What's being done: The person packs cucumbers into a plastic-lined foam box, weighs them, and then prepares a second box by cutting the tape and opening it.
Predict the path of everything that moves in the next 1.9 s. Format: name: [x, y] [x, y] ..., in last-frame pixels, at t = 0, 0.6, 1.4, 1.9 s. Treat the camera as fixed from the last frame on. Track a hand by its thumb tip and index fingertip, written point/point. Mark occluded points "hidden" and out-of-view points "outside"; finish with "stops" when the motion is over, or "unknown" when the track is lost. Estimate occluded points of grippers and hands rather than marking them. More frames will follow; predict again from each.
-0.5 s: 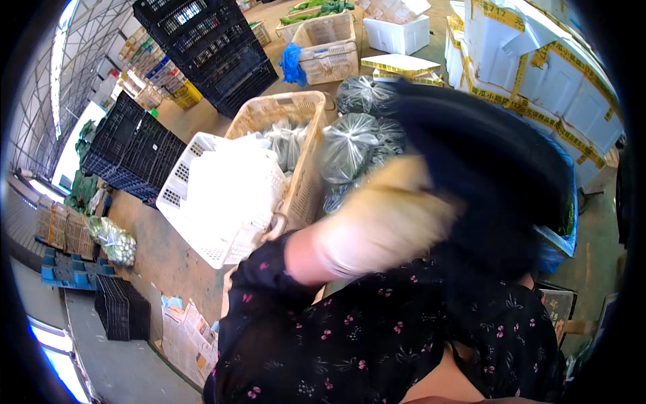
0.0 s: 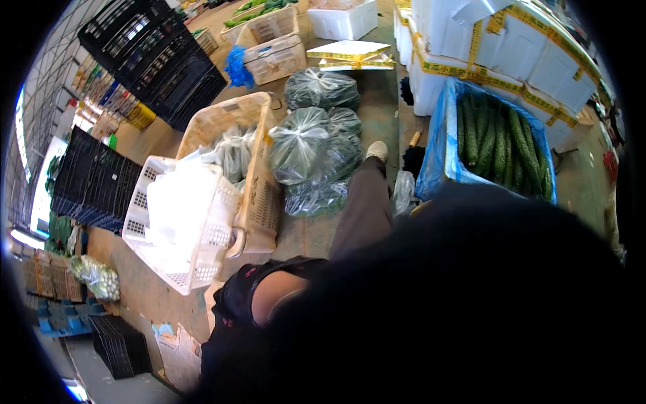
dark navy cloth garment: [444, 303] [391, 271] [522, 280] [467, 367]
left hand: [467, 321]/[502, 285] [438, 283]/[463, 263] [410, 311]/[433, 297] [402, 340]/[426, 329]
right hand: [427, 211]/[416, 211] [411, 217]/[402, 218] [413, 226]/[406, 228] [416, 229]/[407, 229]

